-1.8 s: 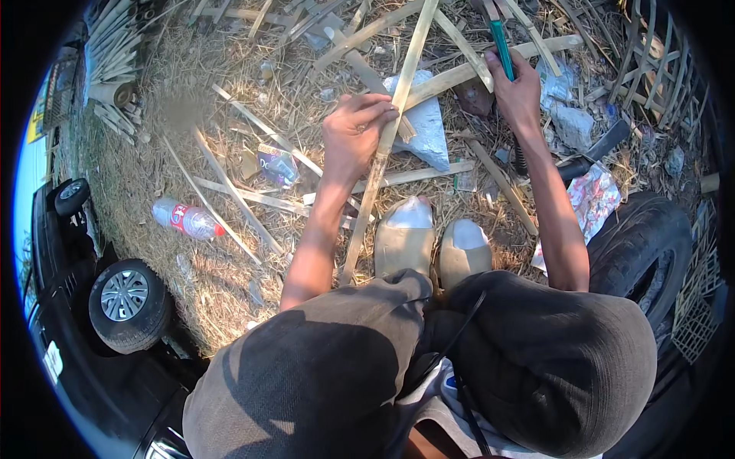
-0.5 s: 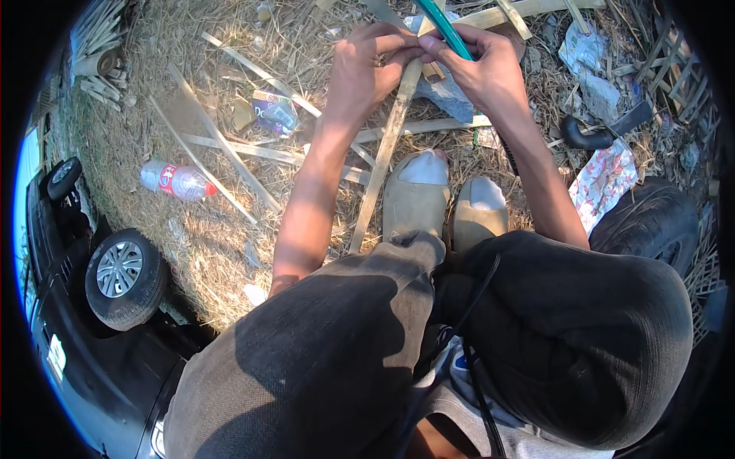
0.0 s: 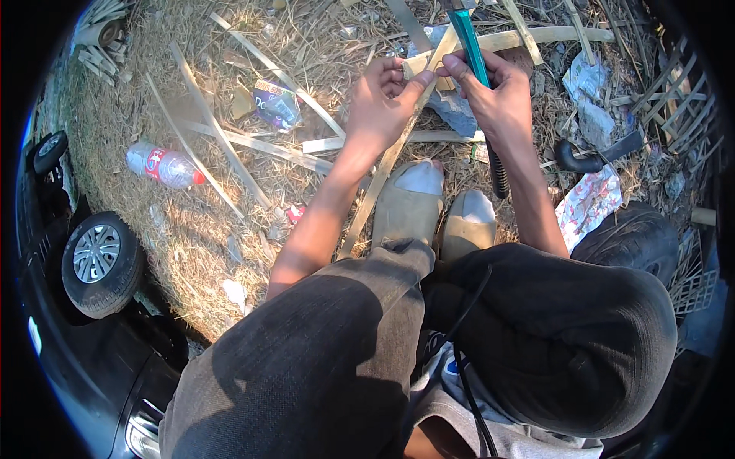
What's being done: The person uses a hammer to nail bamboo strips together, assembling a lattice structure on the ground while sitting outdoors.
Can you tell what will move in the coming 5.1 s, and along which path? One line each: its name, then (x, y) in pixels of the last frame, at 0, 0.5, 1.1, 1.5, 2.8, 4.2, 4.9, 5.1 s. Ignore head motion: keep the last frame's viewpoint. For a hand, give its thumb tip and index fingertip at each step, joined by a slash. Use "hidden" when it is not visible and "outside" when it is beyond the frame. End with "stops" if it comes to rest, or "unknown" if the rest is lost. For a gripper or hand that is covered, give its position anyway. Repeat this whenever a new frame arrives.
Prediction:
claw hammer with teal and black handle: (478, 69) (477, 70) (479, 78) (513, 85) (525, 124) (496, 122) (520, 123) (519, 120)
left hand: (426, 80)/(397, 64) (442, 70)/(427, 59) (436, 74)/(438, 57) (443, 66)/(446, 54) (443, 69)/(437, 55) (446, 75)/(436, 59) (433, 87)/(416, 115) (427, 78)/(413, 109)
right hand: (448, 58)/(448, 60) (445, 61)/(446, 64) (446, 59)/(451, 68) (513, 80)/(489, 112) (525, 124)/(510, 152) (486, 122)/(492, 134) (516, 127)/(508, 142) (514, 125)/(507, 142)

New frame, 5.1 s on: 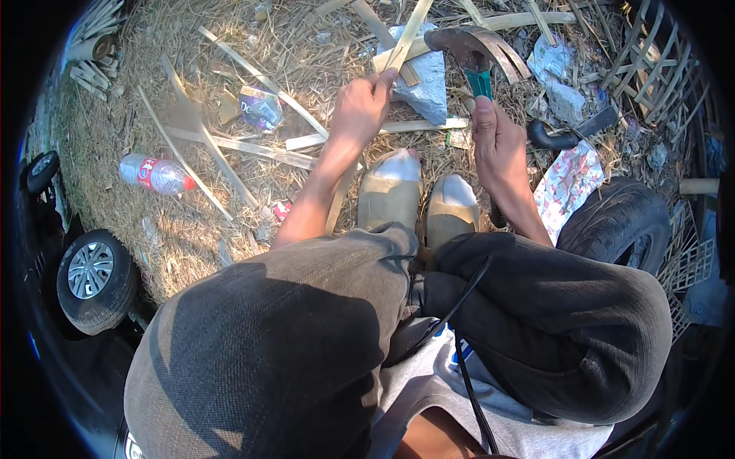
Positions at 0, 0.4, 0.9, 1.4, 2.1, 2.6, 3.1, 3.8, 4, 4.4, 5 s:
claw hammer with teal and black handle: (483, 99) (471, 95) (488, 97) (480, 95) (486, 98) (481, 102) (474, 107) (467, 81) (517, 86) (535, 69) (471, 78)
long bamboo strip: (388, 78) (390, 79) (396, 78) (394, 73) (379, 62) (375, 60) (385, 66) (392, 69) (395, 69) (380, 67) (393, 69)
left hand: (396, 72)/(386, 103) (398, 72)/(390, 105) (399, 68)/(392, 96) (401, 66)/(390, 98) (369, 52)/(367, 91) (368, 50)/(366, 88) (384, 56)/(364, 98) (389, 55)/(380, 100) (392, 56)/(379, 93) (377, 55)/(369, 96) (391, 55)/(382, 90)
right hand: (478, 102)/(476, 121) (468, 98)/(472, 119) (486, 97)/(486, 133) (477, 95)/(476, 121) (487, 95)/(478, 133) (487, 101)/(475, 137) (476, 106)/(470, 140) (470, 80)/(471, 110) (492, 80)/(487, 105) (536, 67)/(507, 109) (471, 73)/(470, 113)

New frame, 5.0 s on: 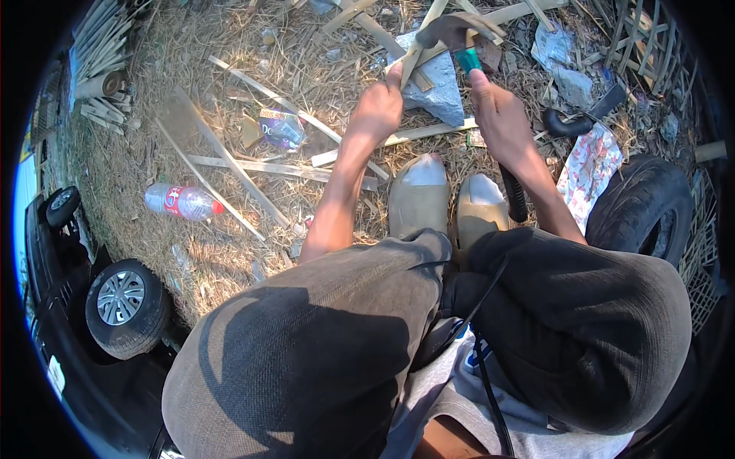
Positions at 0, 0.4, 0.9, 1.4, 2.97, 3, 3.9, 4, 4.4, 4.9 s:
claw hammer with teal and black handle: (475, 76) (518, 73) (474, 78) (471, 112) (486, 92) (506, 93) (533, 94) (502, 97) (475, 99) (470, 125)
left hand: (396, 65)/(394, 100) (391, 63)/(388, 104) (394, 62)/(395, 101) (389, 63)/(392, 103) (388, 69)/(393, 110) (384, 68)/(390, 106) (391, 68)/(395, 109) (392, 70)/(395, 113) (392, 69)/(395, 120) (387, 98)/(380, 74)
right hand: (475, 71)/(481, 110) (514, 72)/(499, 105) (475, 78)/(483, 108) (466, 110)/(474, 124) (483, 97)/(480, 119) (502, 94)/(491, 119) (535, 89)/(516, 121) (502, 96)/(503, 126) (474, 95)/(475, 123) (474, 93)/(463, 132)

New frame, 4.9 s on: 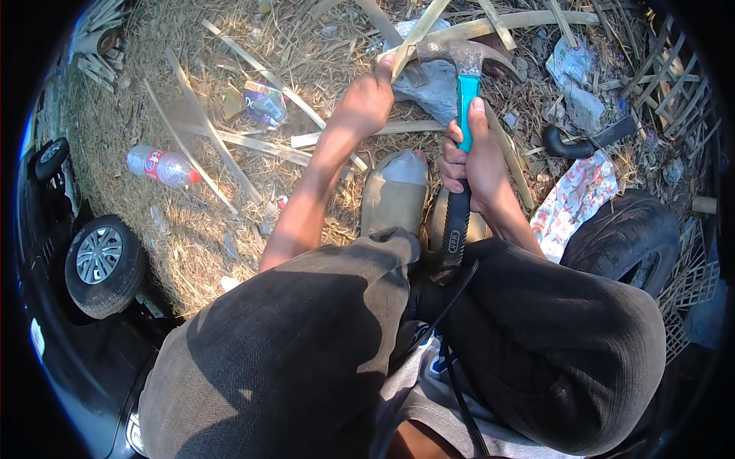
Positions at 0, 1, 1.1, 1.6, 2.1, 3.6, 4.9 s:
claw hammer with teal and black handle: (466, 132) (599, 103) (612, 78) (525, 182) (523, 143) (597, 128) (609, 132)
long bamboo strip: (393, 71) (409, 77) (408, 81) (389, 86) (388, 104) (466, 4) (458, 7)
left hand: (385, 83)/(383, 57) (410, 109)/(382, 134) (412, 105)/(379, 142) (388, 108)/(358, 141) (388, 120)/(363, 143) (469, 3)/(472, 52) (460, 3)/(459, 47)
right hand: (479, 99)/(458, 138) (621, 71)/(587, 105) (632, 56)/(598, 88) (499, 214)/(529, 174) (495, 174)/(525, 138) (637, 105)/(592, 136) (646, 100)/(603, 150)

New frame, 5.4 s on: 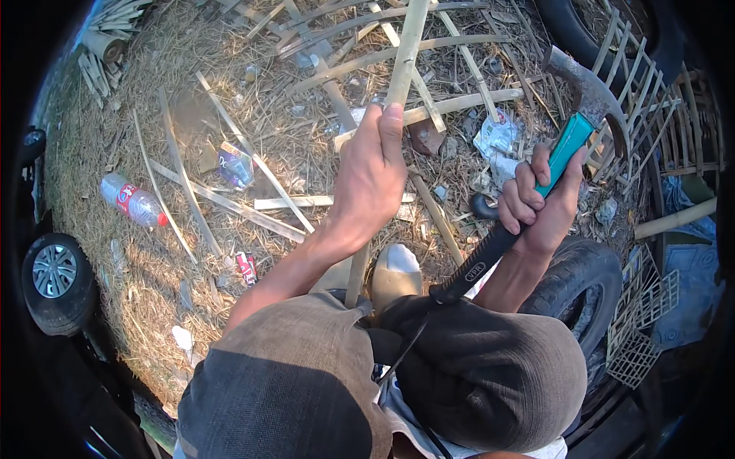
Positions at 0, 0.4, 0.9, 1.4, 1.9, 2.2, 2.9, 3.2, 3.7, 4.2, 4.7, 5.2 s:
claw hammer with teal and black handle: (551, 174) (512, 178) (504, 182) (481, 184) (522, 177) (533, 185) (554, 196) (534, 200) (509, 188) (447, 168) (416, 148) (418, 165)
long bamboo strip: (394, 103) (408, 128) (395, 129) (370, 134) (378, 131) (377, 133) (399, 125) (380, 117) (367, 122) (337, 164) (331, 161) (342, 160)
left hand: (396, 108)/(392, 148) (408, 128)/(413, 163) (422, 134)/(384, 176) (405, 139)/(378, 167) (408, 137)/(382, 170) (404, 138)/(381, 170) (429, 132)/(406, 163) (405, 120)/(394, 159) (356, 116)/(342, 128) (322, 175)/(340, 205) (326, 164)/(327, 176) (336, 165)/(338, 186)
right hand: (586, 155)/(546, 182) (542, 147)/(507, 188) (541, 151)/(496, 196) (513, 152)/(476, 201) (557, 158)/(521, 189) (562, 161)/(527, 192) (585, 185)/(548, 207) (568, 183)/(526, 214) (541, 168)/(503, 198) (435, 153)/(435, 178) (391, 139)/(405, 163) (416, 154)/(411, 185)

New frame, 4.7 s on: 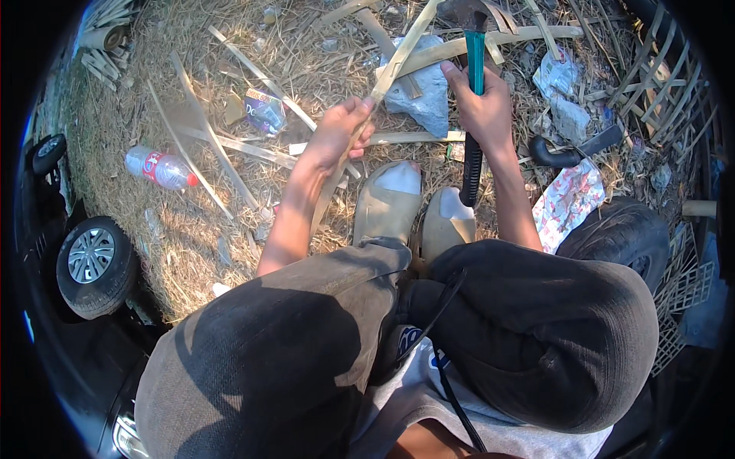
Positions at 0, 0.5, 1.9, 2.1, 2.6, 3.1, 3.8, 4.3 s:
claw hammer with teal and black handle: (475, 80) (478, 100) (500, 140) (503, 156) (503, 175) (496, 164) (491, 152) (512, 151)
long bamboo strip: (377, 94) (389, 92) (392, 104) (393, 115) (393, 127) (408, 122) (417, 117) (430, 129)
left hand: (371, 98)/(372, 111) (382, 99)/(386, 122) (380, 113)/(376, 132) (383, 121)/(375, 140) (384, 136)/(380, 142) (401, 127)/(394, 145) (417, 127)/(408, 142) (424, 134)/(420, 177)
right hand: (445, 69)/(463, 97) (476, 87)/(470, 122) (468, 121)/(517, 161) (463, 141)/(513, 176) (467, 153)/(513, 192) (488, 152)/(510, 190) (484, 150)/(504, 184) (508, 155)/(524, 175)

